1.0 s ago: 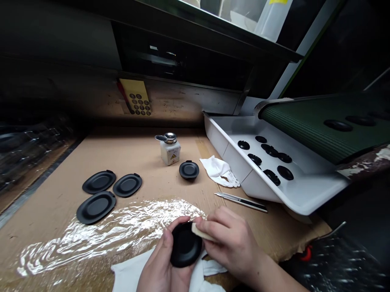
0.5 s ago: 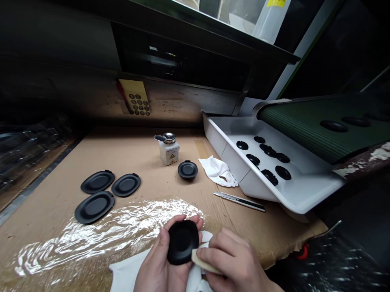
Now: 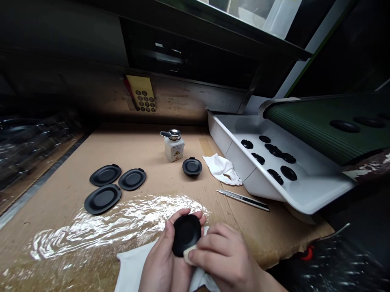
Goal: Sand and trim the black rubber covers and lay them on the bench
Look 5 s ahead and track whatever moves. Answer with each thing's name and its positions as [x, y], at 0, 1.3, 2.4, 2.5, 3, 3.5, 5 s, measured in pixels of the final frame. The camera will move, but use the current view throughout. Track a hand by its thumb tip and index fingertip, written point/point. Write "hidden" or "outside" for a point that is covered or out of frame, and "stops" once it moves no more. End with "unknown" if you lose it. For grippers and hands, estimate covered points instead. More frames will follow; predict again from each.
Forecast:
beige sanding pad: [190, 255] [194, 226] [215, 217] [215, 218] [215, 221] [215, 221] [179, 233]
black rubber cover: [186, 234] [185, 235] [189, 239] [190, 241] [190, 242] [187, 246] [184, 238]
right hand: [198, 262]/[188, 255] [201, 233]/[194, 220] [215, 222]/[209, 211] [203, 230]/[200, 221] [207, 200]/[202, 208] [185, 207]/[188, 217] [188, 244]/[177, 234]

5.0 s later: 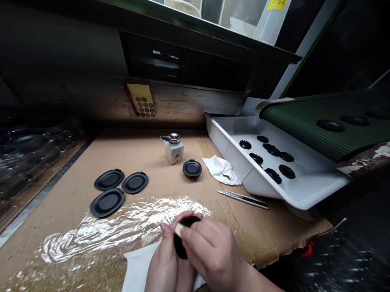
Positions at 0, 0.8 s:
beige sanding pad: [181, 231] [201, 232]
right hand: [190, 242]/[180, 232] [213, 237]/[203, 227]

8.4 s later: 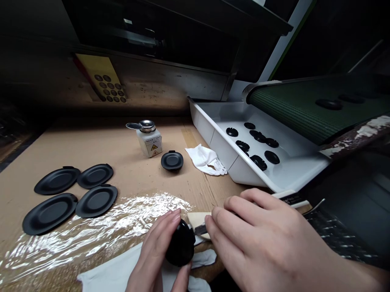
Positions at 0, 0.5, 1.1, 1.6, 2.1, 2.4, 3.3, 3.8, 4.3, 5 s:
beige sanding pad: [199, 221] [199, 221] [199, 234] [214, 215] [175, 255] [178, 232] [180, 263] [168, 265] [161, 270] [179, 247]
utility knife: [244, 214] [244, 203] [230, 195] stops
black rubber cover: hidden hidden [154, 245] [144, 249] [159, 245] [161, 247] [159, 248] [160, 246] stops
right hand: [222, 234]/[224, 248] [228, 205]/[225, 211] [202, 238]/[193, 217] [217, 216]/[208, 203] [182, 252]/[169, 250] [185, 234]/[172, 229] [187, 258]/[175, 247] [180, 261]/[170, 260] [175, 265]/[166, 265] [192, 240]/[183, 244]

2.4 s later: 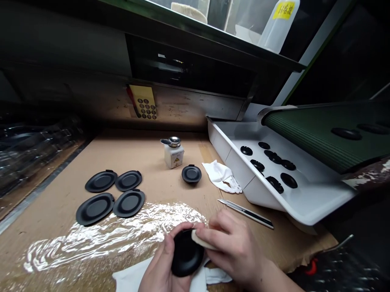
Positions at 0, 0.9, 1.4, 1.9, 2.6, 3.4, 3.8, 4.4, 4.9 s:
beige sanding pad: [202, 240] [203, 271] [196, 268] [190, 271] [206, 253] [180, 254] [178, 259] [224, 209] [199, 253]
right hand: [207, 244]/[196, 237] [208, 268]/[197, 256] [205, 267]/[195, 266] [201, 270]/[191, 270] [215, 250]/[206, 253] [189, 263]/[182, 248] [187, 265]/[180, 249] [216, 214]/[213, 201] [209, 266]/[197, 251]

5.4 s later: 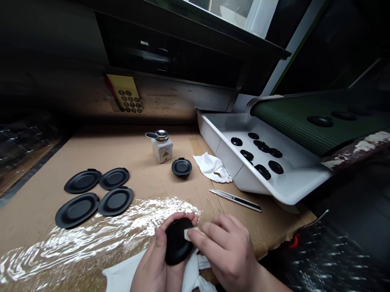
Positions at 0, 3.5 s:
beige sanding pad: [190, 234] [202, 230]
black rubber cover: [179, 241] [145, 205]
right hand: [200, 241]/[189, 232] [155, 185]/[156, 190]

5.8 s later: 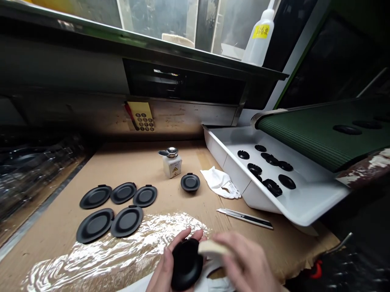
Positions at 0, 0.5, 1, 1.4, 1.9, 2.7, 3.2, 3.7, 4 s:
beige sanding pad: [214, 250] [197, 242] [204, 270] [204, 272] [179, 257] [195, 271] [188, 252] [207, 223] [193, 250]
right hand: [224, 254]/[212, 241] [207, 252]/[197, 244] [211, 276]/[202, 271] [209, 280]/[201, 276] [189, 264]/[178, 259] [206, 275]/[194, 267] [198, 259]/[188, 248] [209, 230]/[199, 221] [203, 253]/[194, 251]

